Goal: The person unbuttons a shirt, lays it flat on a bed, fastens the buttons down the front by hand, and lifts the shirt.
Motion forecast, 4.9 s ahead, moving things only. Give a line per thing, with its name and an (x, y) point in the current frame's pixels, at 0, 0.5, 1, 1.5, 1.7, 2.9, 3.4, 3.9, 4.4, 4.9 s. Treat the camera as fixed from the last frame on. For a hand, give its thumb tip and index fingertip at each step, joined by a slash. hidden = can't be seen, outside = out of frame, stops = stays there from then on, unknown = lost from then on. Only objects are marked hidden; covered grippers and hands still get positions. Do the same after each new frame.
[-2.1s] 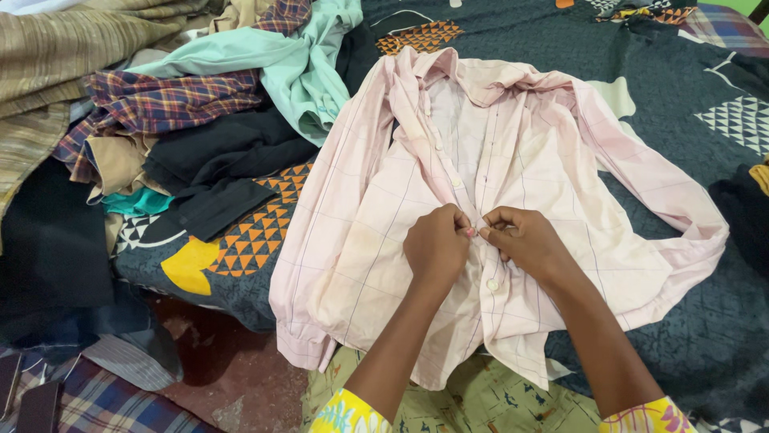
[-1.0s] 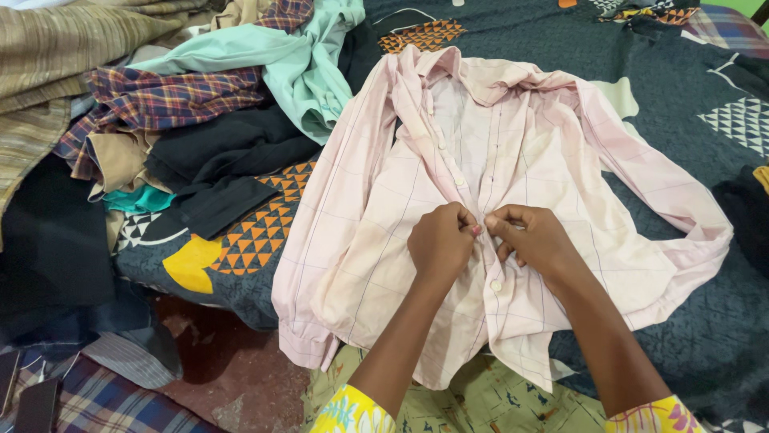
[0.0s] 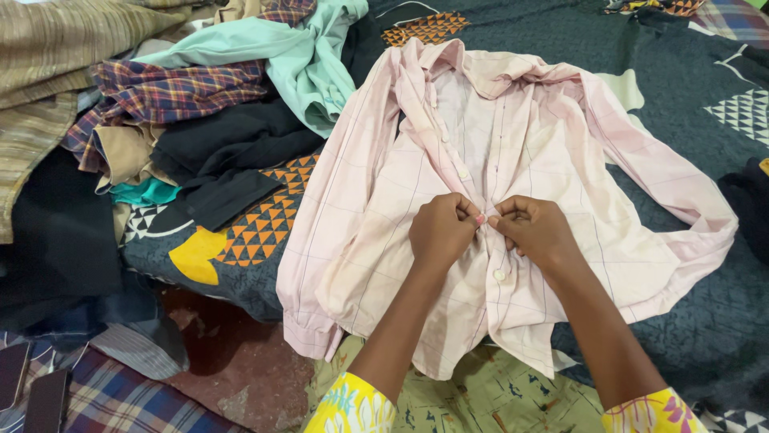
left hand: (481, 218)/(474, 222) (478, 216)/(474, 220) (477, 217)/(473, 220) (481, 210)/(476, 217) (486, 215)/(473, 222) (478, 228)/(467, 201) (485, 219)/(472, 212) (480, 224)/(466, 205) (485, 227)/(469, 206) (485, 222)/(470, 199)

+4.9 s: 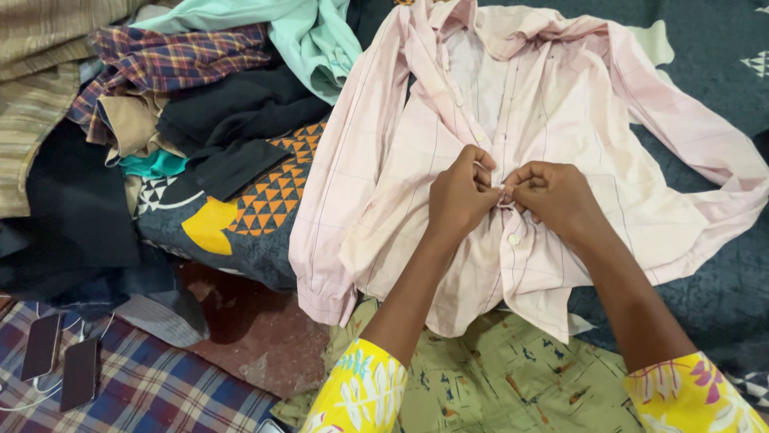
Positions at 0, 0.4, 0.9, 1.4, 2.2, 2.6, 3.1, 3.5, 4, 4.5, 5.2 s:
pale pink checked shirt: (506, 155) (502, 158) (503, 154) (504, 153) (511, 166) (511, 170) (506, 176) stops
left hand: (501, 193)/(487, 168) (498, 194)/(484, 169) (496, 185)/(485, 166) (487, 174)/(495, 162) (450, 193)/(455, 184) (455, 206)/(445, 200) (491, 163)/(480, 158) (484, 158)/(479, 162) (494, 145)/(479, 147) (499, 151)/(486, 154) (500, 153)/(492, 154)
right hand: (512, 192)/(509, 192) (511, 189)/(504, 193) (511, 187)/(506, 189) (509, 166)/(513, 163) (524, 197)/(530, 194) (529, 204)/(546, 201) (498, 161)/(522, 171) (490, 160)/(523, 168) (511, 156)/(521, 157) (507, 164)/(506, 167) (510, 151)/(510, 154)

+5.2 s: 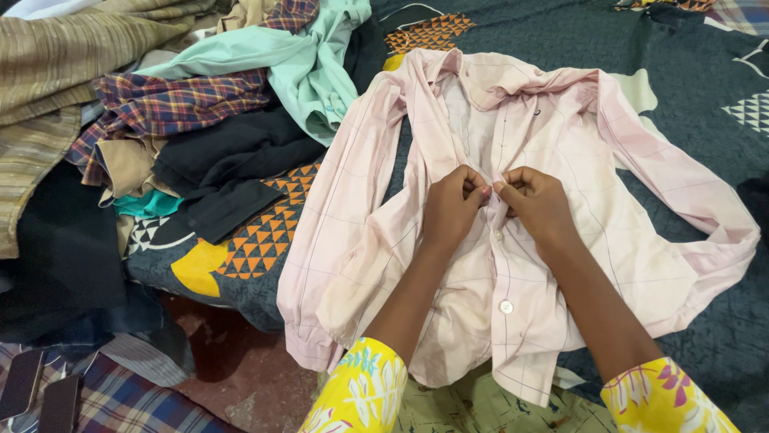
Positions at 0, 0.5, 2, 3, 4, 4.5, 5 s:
right hand: (498, 187)/(498, 188) (499, 186)/(500, 189) (499, 194)/(495, 190) (498, 193)/(498, 189) (497, 198)/(496, 192) stops

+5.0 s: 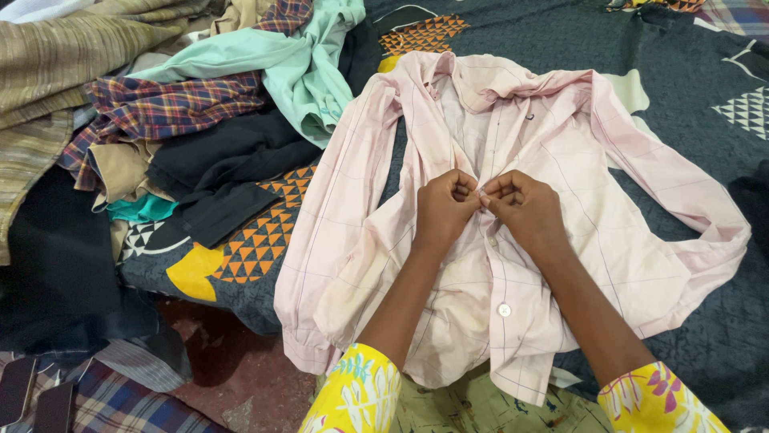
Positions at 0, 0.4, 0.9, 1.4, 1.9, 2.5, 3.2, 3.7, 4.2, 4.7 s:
left hand: (480, 197)/(474, 190) (483, 194)/(470, 175) (478, 188)/(466, 174) (476, 190)/(462, 173) (475, 191)/(460, 173) (476, 188)/(462, 174) (478, 192)/(464, 178) (482, 195)/(470, 176) (478, 198)/(473, 180) (489, 183)/(474, 195)

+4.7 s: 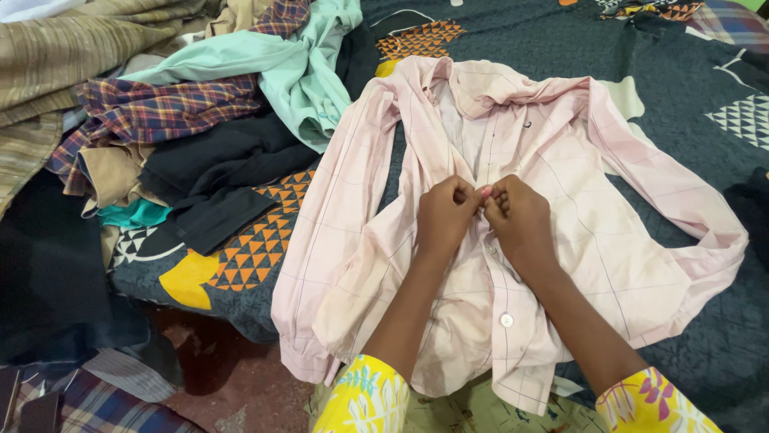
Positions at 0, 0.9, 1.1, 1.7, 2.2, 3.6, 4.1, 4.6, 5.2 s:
left hand: (488, 190)/(472, 202) (480, 194)/(475, 198) (479, 195)/(478, 195) (483, 202)/(479, 202) (486, 203)/(481, 202) (476, 195)/(470, 195) (447, 213)/(445, 202) (450, 245)/(440, 237) (474, 195)/(459, 191)
right hand: (488, 202)/(492, 200) (481, 202)/(488, 200) (486, 200)/(491, 199) (495, 196)/(497, 200) (493, 194)/(492, 198) (489, 197)/(485, 200) (505, 209)/(507, 195) (511, 246)/(511, 233) (488, 204)/(496, 201)

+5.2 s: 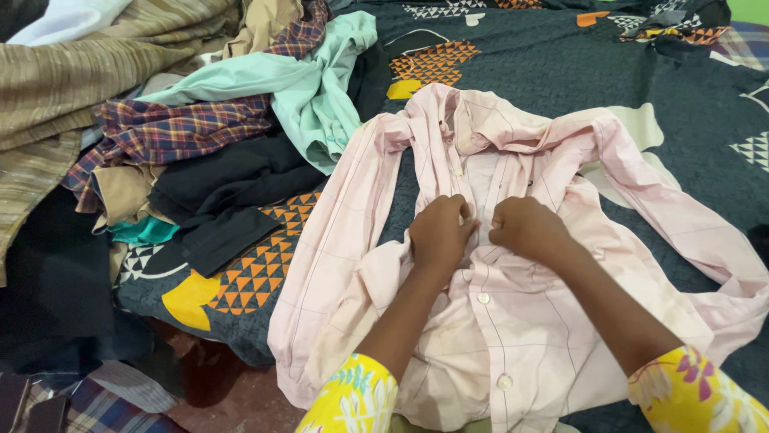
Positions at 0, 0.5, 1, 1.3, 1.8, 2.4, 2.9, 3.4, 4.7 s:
right hand: (493, 232)/(502, 230) (492, 213)/(494, 216) (483, 218)/(486, 220) (485, 211)/(485, 209) (487, 206)/(486, 220) (483, 207)/(483, 217) (487, 213)/(489, 213) stops

